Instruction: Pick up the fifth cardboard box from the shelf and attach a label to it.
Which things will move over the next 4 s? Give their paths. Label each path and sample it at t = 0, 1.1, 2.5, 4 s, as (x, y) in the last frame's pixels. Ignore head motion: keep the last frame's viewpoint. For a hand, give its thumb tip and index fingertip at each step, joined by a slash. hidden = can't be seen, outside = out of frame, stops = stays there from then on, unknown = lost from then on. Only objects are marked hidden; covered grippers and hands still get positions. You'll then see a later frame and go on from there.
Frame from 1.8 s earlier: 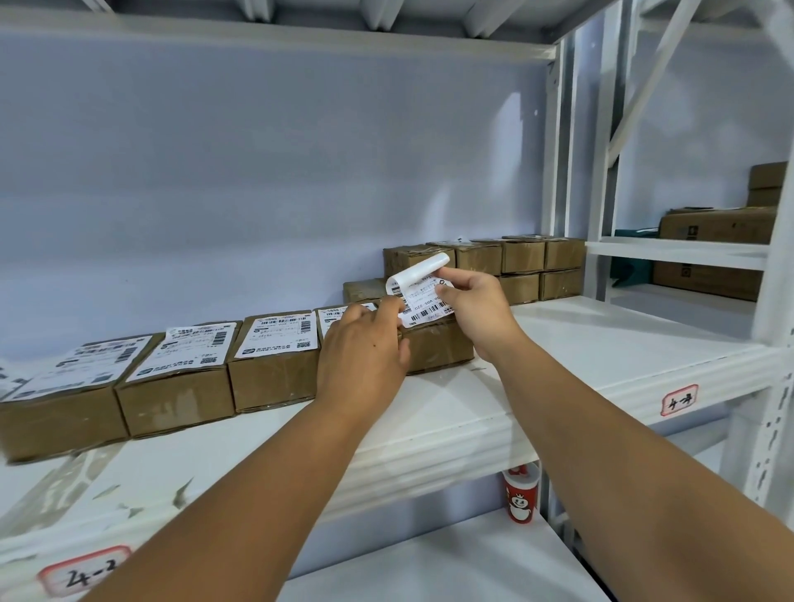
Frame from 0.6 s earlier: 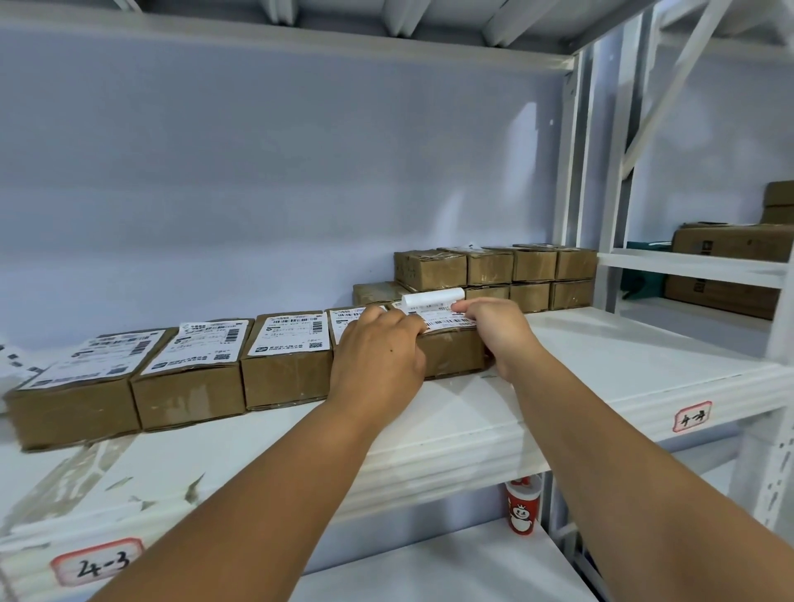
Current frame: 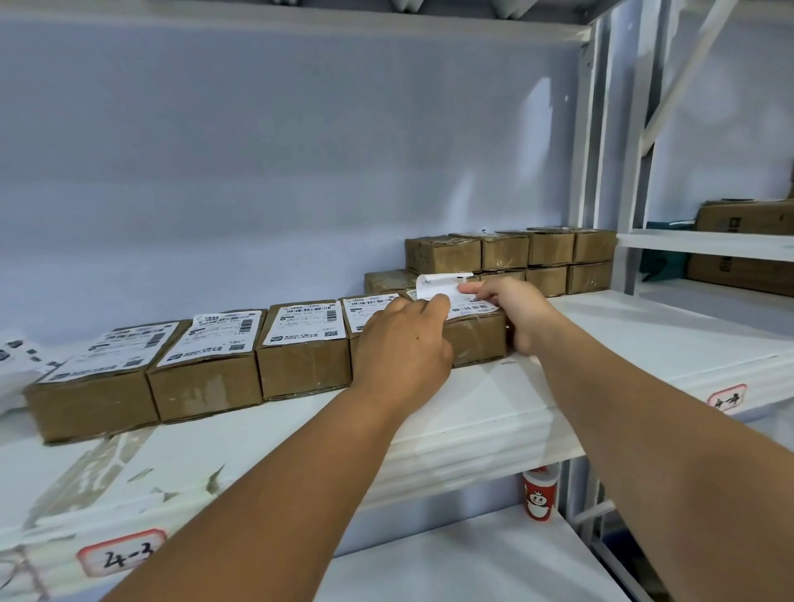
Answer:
left hand: (435, 322)/(441, 309) (434, 320)/(445, 302) (454, 332)/(450, 327) (434, 283)/(396, 254)
right hand: (478, 302)/(454, 291) (430, 295)/(415, 298) (478, 299)/(467, 294) (505, 264)/(503, 304)

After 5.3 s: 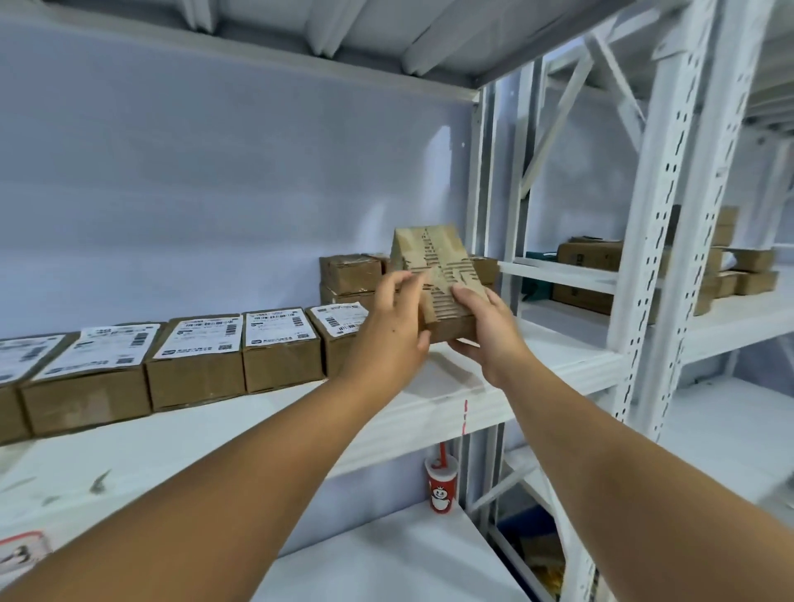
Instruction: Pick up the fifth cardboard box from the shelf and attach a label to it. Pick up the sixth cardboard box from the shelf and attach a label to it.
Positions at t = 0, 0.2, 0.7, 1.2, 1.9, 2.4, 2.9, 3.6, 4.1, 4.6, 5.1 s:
small brown cardboard box: (435, 281) (449, 317) (438, 350) (448, 344) stops
left hand: (426, 329)/(426, 267) (429, 355)/(435, 306) (425, 381)/(433, 335) (270, 354)/(275, 302) outside outside outside outside outside outside outside
right hand: (453, 289)/(452, 287) (461, 304)/(466, 314) (448, 321)/(464, 345) (317, 321)/(315, 311) outside outside outside outside outside outside outside

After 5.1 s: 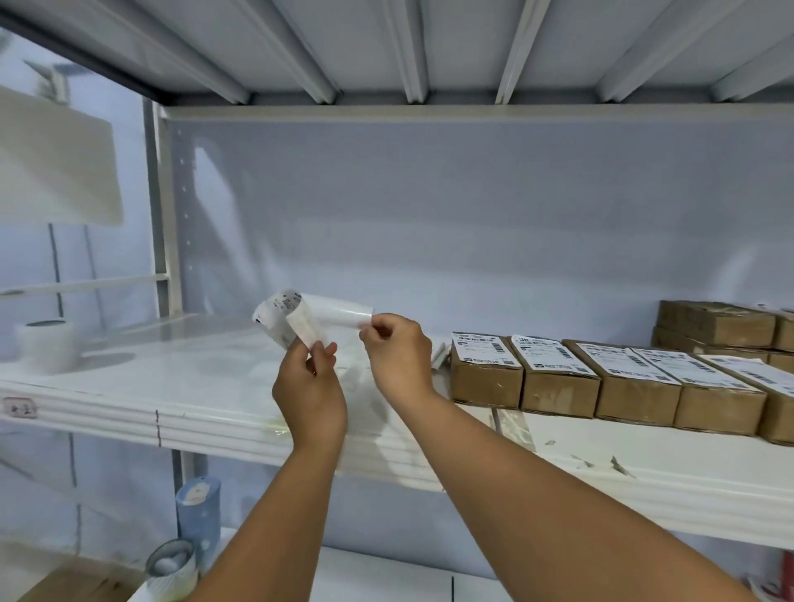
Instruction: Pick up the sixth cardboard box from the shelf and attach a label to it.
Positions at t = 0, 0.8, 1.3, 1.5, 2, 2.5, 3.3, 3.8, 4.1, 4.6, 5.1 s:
white shipping label: (287, 318) (358, 312) (438, 338) (489, 353) (678, 368) outside outside outside outside outside outside
white label backing paper: (335, 312) (282, 384) (282, 384) (282, 384) (282, 384) hidden hidden hidden hidden hidden hidden
left hand: (311, 346)/(330, 347) (365, 356)/(363, 321) (408, 352)/(402, 320) (435, 335)/(440, 294) (617, 367)/(618, 319) outside outside outside outside outside outside
right hand: (371, 328)/(364, 337) (344, 324)/(353, 320) (472, 356)/(454, 332) (517, 359)/(516, 315) (730, 358)/(734, 334) outside outside outside outside outside outside

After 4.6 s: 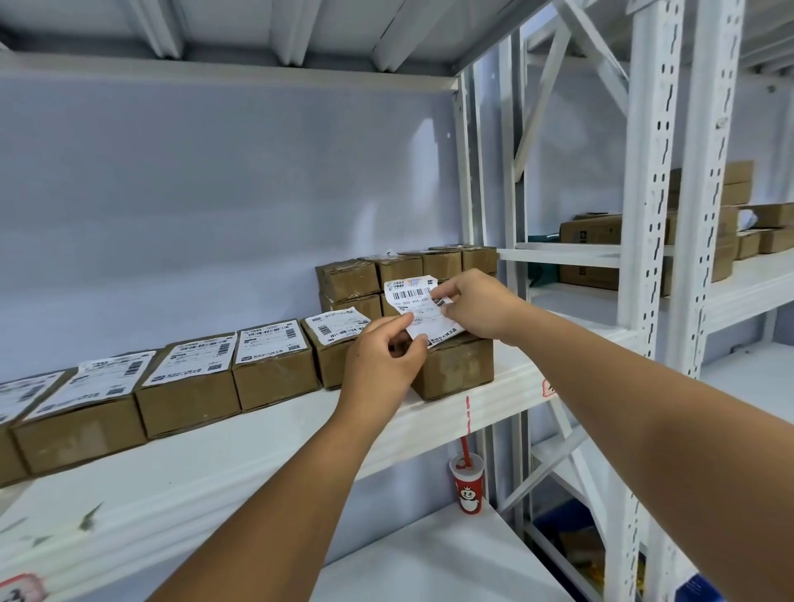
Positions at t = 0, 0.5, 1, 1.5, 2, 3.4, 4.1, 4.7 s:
white shipping label: (422, 310) (418, 312) (415, 307) (421, 317) (437, 332) (426, 323) stops
left hand: (421, 329)/(411, 305) (418, 330)/(421, 311) (422, 332)/(433, 326) (419, 333)/(434, 331) (416, 337)/(433, 335) (435, 329)/(445, 336) stops
right hand: (450, 301)/(430, 289) (438, 312)/(424, 294) (431, 326)/(418, 312) (433, 328)/(427, 319) (411, 302)/(389, 314) (448, 338)/(429, 323) (446, 326)/(423, 314) (461, 346)/(436, 315)

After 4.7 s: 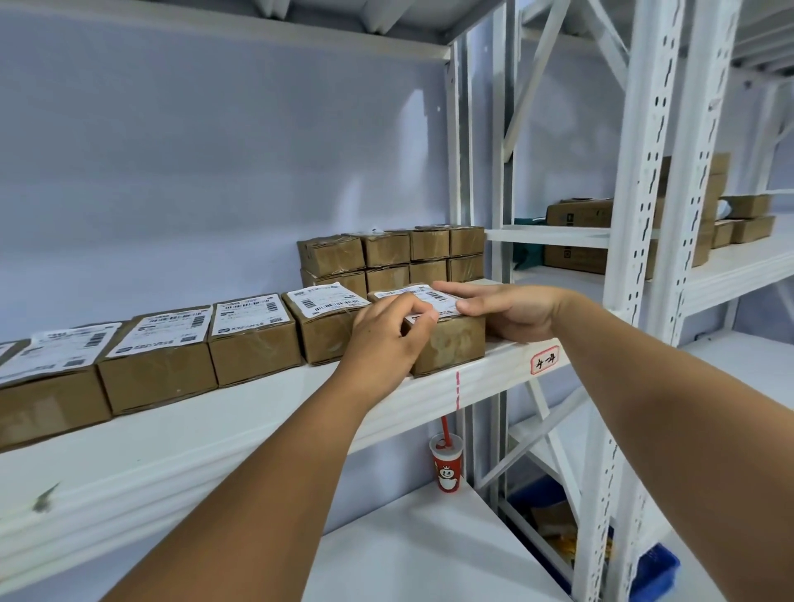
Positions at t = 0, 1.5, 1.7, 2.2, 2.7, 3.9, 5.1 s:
small brown cardboard box: (326, 324) (326, 324) (326, 324) (326, 324) (350, 320) stops
small brown cardboard box: (440, 331) (443, 335) (443, 334) (428, 322) (395, 306) (383, 305) (379, 305)
white shipping label: (422, 299) (429, 311) (428, 310) (415, 296) (382, 285) (366, 285) (368, 287)
left hand: (431, 307)/(436, 316) (430, 310)/(431, 319) (431, 310)/(434, 313) (423, 330)/(409, 284) (333, 329)/(333, 286) (322, 327)/(330, 280) (323, 324)/(338, 289)
right hand: (454, 319)/(425, 291) (400, 292)/(370, 286) (410, 279)/(373, 273) (425, 315)/(414, 301) (425, 309)/(398, 291) (377, 323)/(393, 291) (377, 332)/(387, 291)

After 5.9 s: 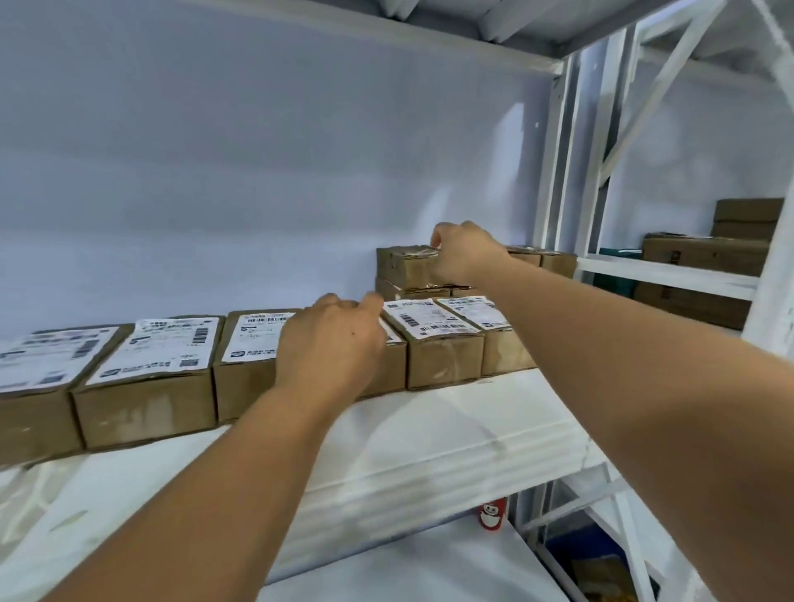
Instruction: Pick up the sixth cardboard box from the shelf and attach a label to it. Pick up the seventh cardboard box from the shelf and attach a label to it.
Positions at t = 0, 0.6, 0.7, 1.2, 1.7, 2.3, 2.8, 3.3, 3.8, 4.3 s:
small brown cardboard box with torn label remnants: (413, 266) (399, 268) (398, 259) (374, 223) (53, 349) outside outside outside outside outside
left hand: (371, 315)/(373, 300) (383, 311)/(381, 307) (383, 307)/(380, 304) (353, 340)/(356, 314) outside outside outside outside outside outside
right hand: (436, 263)/(435, 244) (404, 264)/(417, 252) (405, 255)/(420, 242) (368, 244)/(406, 206) outside/(136, 303) outside (15, 382)/(63, 410) (295, 374)/(362, 321) (320, 361)/(368, 317) (320, 362)/(376, 306)

